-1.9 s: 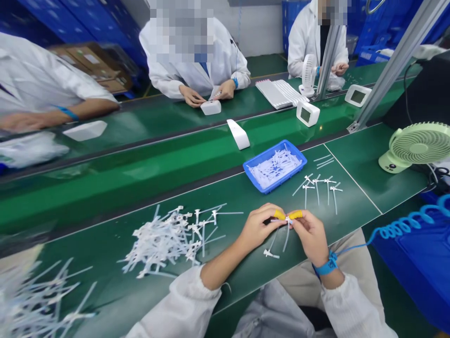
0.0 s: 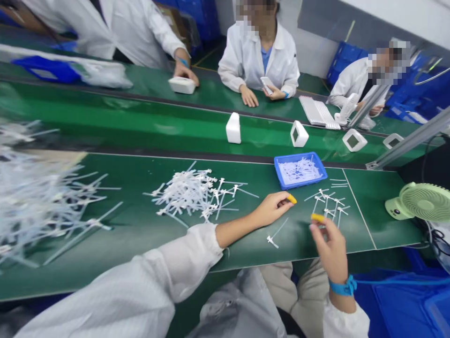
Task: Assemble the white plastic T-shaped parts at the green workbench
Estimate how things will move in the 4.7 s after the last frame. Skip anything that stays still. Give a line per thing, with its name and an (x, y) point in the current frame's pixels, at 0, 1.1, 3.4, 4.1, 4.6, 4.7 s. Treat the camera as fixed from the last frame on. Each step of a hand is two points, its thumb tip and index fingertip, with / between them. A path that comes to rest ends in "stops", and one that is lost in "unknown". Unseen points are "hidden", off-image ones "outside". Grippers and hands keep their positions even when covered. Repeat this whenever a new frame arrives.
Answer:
white T-shaped connector with tubes: (270, 239) (292, 220) stops
left hand: (292, 205)/(294, 206) (291, 214)/(294, 219) (291, 217)/(296, 217) (291, 221)/(294, 218) stops
right hand: (312, 227)/(312, 219) (309, 203)/(306, 201) (302, 216)/(297, 210) (298, 217)/(297, 217) stops

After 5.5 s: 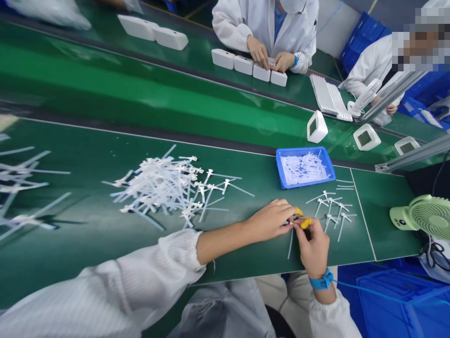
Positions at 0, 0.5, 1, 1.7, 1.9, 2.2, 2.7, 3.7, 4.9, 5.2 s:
left hand: (292, 226)/(297, 221) (296, 228)/(296, 219) (295, 226)/(300, 216) (289, 222)/(288, 222) (289, 222)/(287, 222) (290, 222)/(288, 221) (288, 226)/(287, 224) (289, 225)/(293, 222) (299, 221)/(295, 223) (299, 225)/(295, 225)

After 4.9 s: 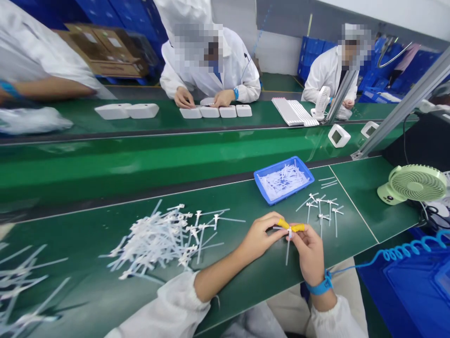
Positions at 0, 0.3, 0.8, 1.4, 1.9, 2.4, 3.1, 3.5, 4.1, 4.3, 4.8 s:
white T-shaped connector with tubes: (290, 234) (291, 234) (290, 234) (290, 220) hidden hidden hidden hidden hidden hidden hidden
white T-shaped connector with tubes: hidden hidden hidden hidden hidden hidden hidden (241, 226) (263, 248) (263, 248) (288, 237)
white T-shaped connector with tubes: hidden hidden hidden hidden hidden hidden hidden hidden (250, 264) (250, 255) (264, 254)
left hand: (289, 229)/(288, 232) (289, 233)/(288, 234) (288, 232)/(288, 234) (286, 219)/(286, 213) (300, 199)/(305, 187) (220, 224)/(220, 208) (218, 229)/(219, 208) (226, 238)/(238, 227) (253, 254)/(257, 228) (244, 263)/(252, 242) (237, 234)/(241, 222)
right hand: (290, 232)/(290, 229) (291, 234)/(290, 234) (292, 232)/(290, 229) (293, 235)/(286, 236) (292, 241)/(283, 241) (291, 240)/(283, 242) (292, 240)/(284, 241) (292, 240)/(284, 241) (289, 237)/(281, 236) (282, 238)/(275, 232) (295, 232)/(287, 232)

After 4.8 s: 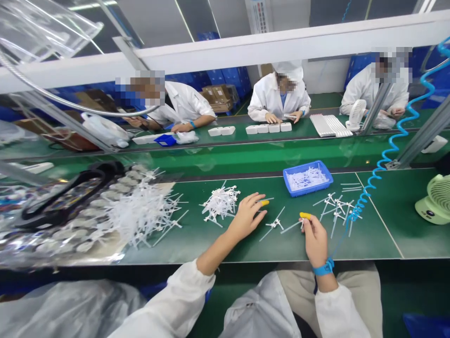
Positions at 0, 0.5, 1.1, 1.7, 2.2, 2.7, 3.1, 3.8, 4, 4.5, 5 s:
short translucent tube: hidden hidden hidden hidden (307, 171) (301, 223) (301, 223) (300, 222) stops
left hand: (264, 210)/(269, 203) (293, 211)/(295, 213) (294, 225)/(297, 227) (294, 226)/(295, 228) (294, 224)/(300, 221) (291, 225)/(293, 222) stops
right hand: (306, 219)/(301, 219) (303, 221)/(296, 214) (309, 184)/(304, 182) (305, 179)/(302, 179) (305, 174)/(306, 172) (298, 222)/(300, 225) (297, 223)/(299, 224) (297, 223)/(299, 221) (297, 223)/(298, 223) (294, 223)/(297, 223) (297, 223)/(296, 229)

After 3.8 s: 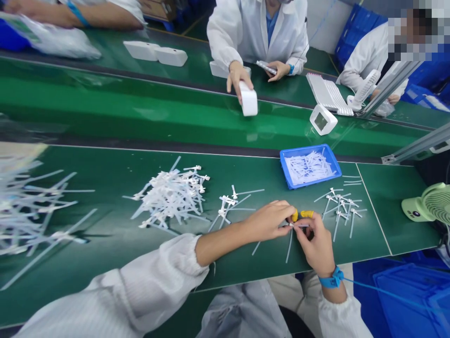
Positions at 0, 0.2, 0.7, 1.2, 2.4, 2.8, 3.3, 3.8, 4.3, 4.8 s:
white T-shaped connector with tubes: (292, 225) (292, 226) (292, 226) (292, 226) (291, 225) (296, 222) (301, 226) (302, 230) (302, 234) (301, 236)
short translucent tube: (301, 225) (300, 225) (301, 225) (296, 226) hidden (303, 224) (308, 233) hidden hidden hidden
left hand: (288, 227)/(291, 224) (289, 227)/(290, 225) (290, 227)/(291, 223) (292, 226)/(292, 221) (292, 224)/(292, 223) (293, 222)/(304, 208) (300, 230)/(294, 224) (297, 228)/(294, 230) (299, 234)/(297, 236) (300, 234)/(298, 237)
right hand: (297, 226)/(299, 223) (297, 227)/(299, 226) (295, 227)/(299, 227) (297, 226)/(295, 233) (295, 224)/(295, 232) (319, 227)/(314, 222) (303, 230)/(296, 226) (306, 231)/(300, 230) (304, 234)/(300, 230) (302, 235)/(298, 242)

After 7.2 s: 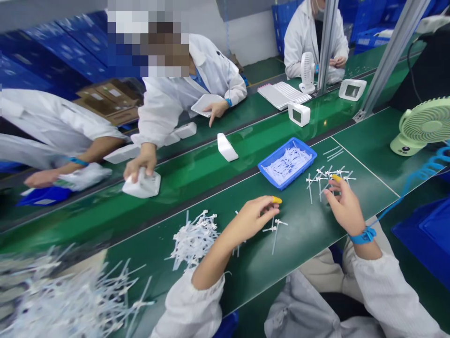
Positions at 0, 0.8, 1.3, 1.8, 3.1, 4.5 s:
white T-shaped connector with tubes: (277, 223) (311, 234) (316, 233) (310, 226) (305, 221) (305, 220)
short translucent tube: hidden hidden hidden (297, 182) (311, 219) hidden
left hand: (279, 210)/(282, 205) (310, 236)/(309, 235) (314, 236)/(312, 234) (308, 230)/(307, 229) (305, 225)/(303, 220) (305, 221)/(304, 214)
right hand: (326, 189)/(330, 177) (285, 170)/(281, 169) (286, 163)/(282, 165) (302, 185)/(301, 186) (311, 219)/(311, 222) (307, 219)/(308, 224)

